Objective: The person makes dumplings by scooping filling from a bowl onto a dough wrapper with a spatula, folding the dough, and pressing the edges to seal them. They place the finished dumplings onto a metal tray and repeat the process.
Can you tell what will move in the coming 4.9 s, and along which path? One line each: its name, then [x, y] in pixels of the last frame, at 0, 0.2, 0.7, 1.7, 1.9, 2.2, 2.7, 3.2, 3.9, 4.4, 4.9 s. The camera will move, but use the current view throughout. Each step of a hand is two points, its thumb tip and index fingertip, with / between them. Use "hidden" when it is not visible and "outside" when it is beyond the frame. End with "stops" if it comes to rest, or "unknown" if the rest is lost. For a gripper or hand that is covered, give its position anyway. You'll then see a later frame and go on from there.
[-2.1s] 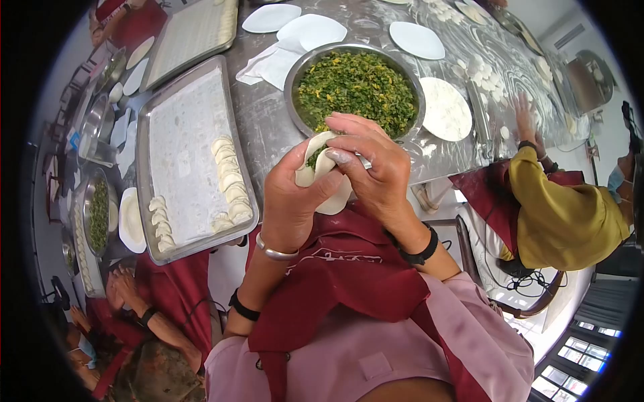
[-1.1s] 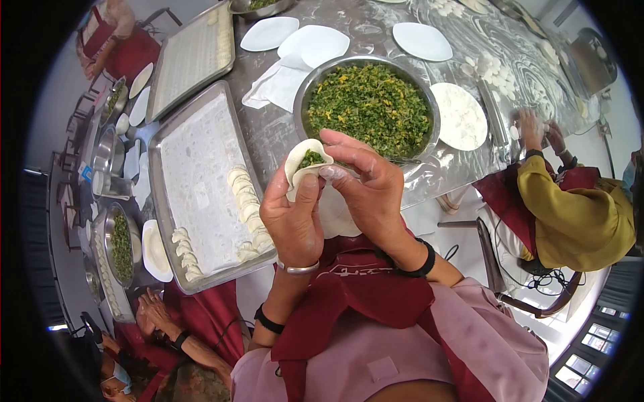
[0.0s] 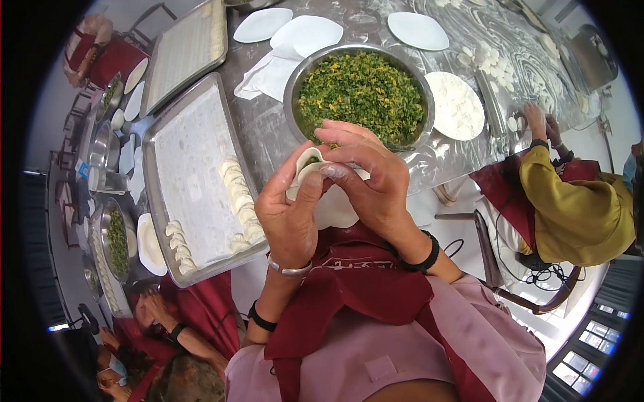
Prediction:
white dough dumpling: [315, 168] [318, 170] [319, 175] [327, 189] [330, 191] [323, 180] [322, 184] [328, 187] [324, 188] [330, 197] [353, 206]
left hand: [313, 172]/[306, 145] [319, 176]/[315, 151] [320, 179]/[318, 154] [325, 197]/[324, 155] [332, 199]/[322, 153] [324, 188]/[314, 155] [328, 191]/[325, 159] [330, 191]/[330, 159] [332, 200]/[324, 156] [337, 205]/[330, 161] [356, 214]/[343, 170]
right hand: [327, 169]/[327, 153] [328, 173]/[329, 156] [330, 177]/[328, 159] [334, 193]/[327, 174] [337, 188]/[331, 169] [330, 182]/[331, 166] [337, 187]/[329, 168] [328, 194]/[321, 170] [331, 195]/[324, 174] [328, 205]/[323, 191] [347, 212]/[347, 196]

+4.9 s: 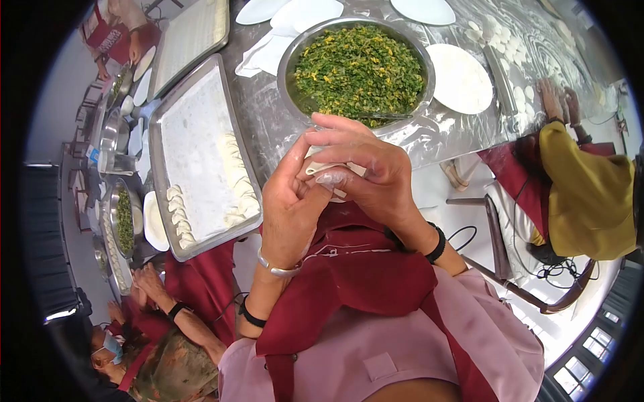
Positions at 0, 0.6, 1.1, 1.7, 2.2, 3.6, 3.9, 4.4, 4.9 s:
white dough dumpling: [328, 169] [329, 187] [291, 205] [277, 193] [278, 195] [291, 207] [293, 208] [294, 216] [292, 193]
left hand: [331, 178]/[321, 133] [330, 201]/[325, 150] [293, 205]/[290, 171] [287, 204]/[278, 170] [253, 185]/[280, 163] [256, 185]/[289, 176] [256, 185]/[286, 177] [266, 181]/[297, 183] [256, 187]/[292, 168]
right hand: [322, 175]/[318, 157] [319, 203]/[301, 172] [280, 214]/[273, 200] [262, 205]/[252, 177] [268, 209]/[258, 165] [298, 207]/[291, 196] [299, 209]/[291, 197] [303, 210]/[295, 209] [291, 195]/[286, 187]

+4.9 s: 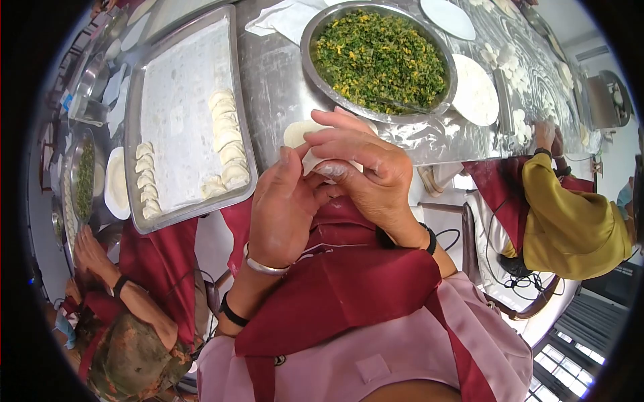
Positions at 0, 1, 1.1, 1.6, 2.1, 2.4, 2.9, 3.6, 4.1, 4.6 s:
white dough dumpling: [322, 164] hidden hidden [323, 180] [323, 177] [314, 173] [190, 161] [207, 167] [212, 167] [215, 166]
left hand: [278, 147]/[323, 135] [291, 147]/[344, 154] [292, 146]/[345, 155] [282, 152]/[326, 147] [270, 150]/[325, 143] [272, 147]/[322, 140] [202, 165]/[195, 141] [208, 172]/[209, 155] stops
right hand: [321, 166]/[319, 155] [317, 188]/[312, 177] [318, 188]/[312, 176] [320, 187]/[310, 164] [315, 184]/[310, 149] [312, 179]/[310, 148] [332, 176]/[323, 157] [335, 177]/[326, 164] [355, 177]/[343, 160] [388, 160]/[385, 146]

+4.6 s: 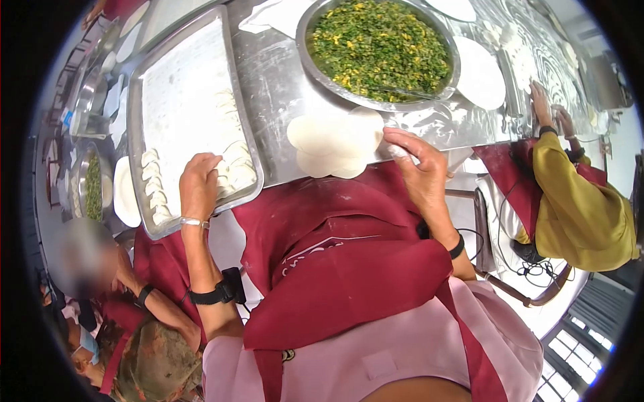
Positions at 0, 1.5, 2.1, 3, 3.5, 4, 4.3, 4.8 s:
round dough wrapper: hidden [309, 133] [305, 136] [330, 156] [317, 149] [302, 154] [280, 158] [304, 142]
round dough wrapper: hidden hidden hidden [335, 162] [339, 164] [321, 195] [335, 157] [356, 134]
left hand: [210, 174]/[217, 159] [316, 179]/[319, 168] [314, 179]/[318, 169] [301, 151]/[320, 145] [329, 158]/[324, 142] [298, 158]/[300, 140] [270, 164]/[279, 136] [299, 147]/[312, 128]
right hand: [394, 151]/[389, 136] [322, 135]/[330, 125] [312, 137]/[310, 120] [339, 147]/[331, 130] [343, 142]/[322, 135] [331, 169]/[311, 157] [338, 150]/[329, 127] [417, 129]/[408, 104]

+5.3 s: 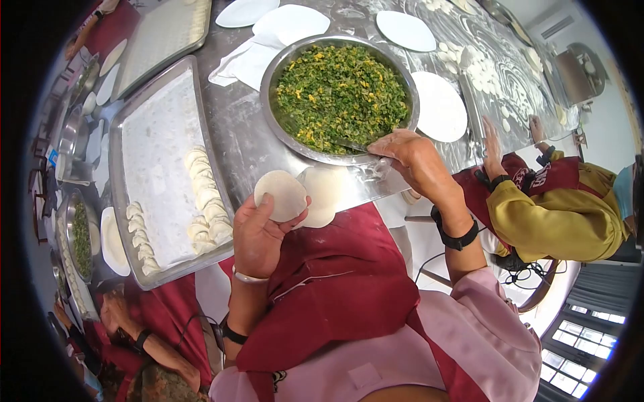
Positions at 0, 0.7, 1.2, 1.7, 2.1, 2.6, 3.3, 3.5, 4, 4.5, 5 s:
round dough wrapper: [280, 195] [281, 175] [282, 165] [268, 157] [285, 139] [284, 145] [293, 156] [287, 156] [279, 156] [271, 155] [273, 148]
flat metal spatula: [358, 147] [366, 110] [343, 119] [338, 111] [336, 113] [328, 137] [335, 139] [336, 140] [361, 115] [343, 114] [331, 117]
left hand: [267, 195]/[284, 181] [272, 176]/[281, 156] [275, 167]/[280, 146] [256, 156]/[265, 136] [254, 131]/[283, 116] [248, 134]/[281, 121] [260, 144]/[290, 134] [255, 146]/[285, 133] unknown
right hand: [390, 160]/[375, 148] [382, 104]/[379, 102] [358, 108]/[354, 112] [363, 104]/[356, 105] [371, 104]/[363, 103] [361, 150]/[355, 136] [371, 125]/[363, 125] [370, 126]/[362, 125] [378, 106]/[375, 108] [363, 105]/[358, 105] [366, 110]/[358, 109]

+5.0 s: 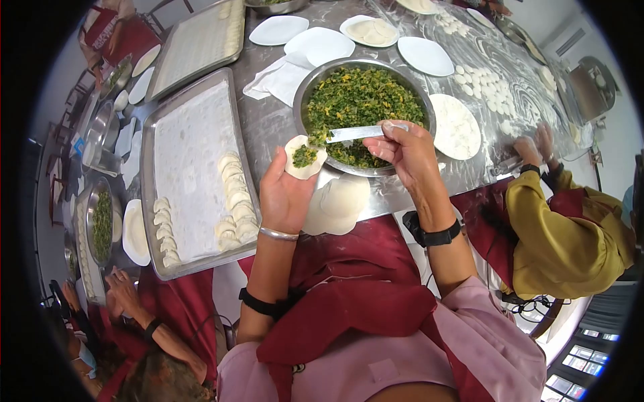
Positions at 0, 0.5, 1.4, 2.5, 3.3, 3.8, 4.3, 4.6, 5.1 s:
round dough wrapper: [304, 157] [302, 155] [317, 176] [336, 186] [310, 175] [312, 177] [315, 187] [316, 195] [323, 200]
flat metal spatula: [356, 133] [321, 169] [366, 157] hidden hidden hidden hidden [379, 186] [379, 186]
left hand: [276, 147]/[301, 138] [273, 143]/[299, 134] [288, 160]/[317, 154] [309, 172]/[335, 163] [304, 182]/[300, 156] [309, 188]/[299, 161] [314, 196]/[310, 169] [313, 199]/[305, 171] [314, 202]/[314, 179]
right hand: [387, 127]/[380, 126] [351, 196]/[342, 184] [400, 150]/[393, 146] [354, 202]/[350, 189] [333, 181]/[335, 153] [327, 184]/[328, 168] [328, 188]/[326, 165] [326, 195]/[323, 183] [327, 201]/[327, 190]

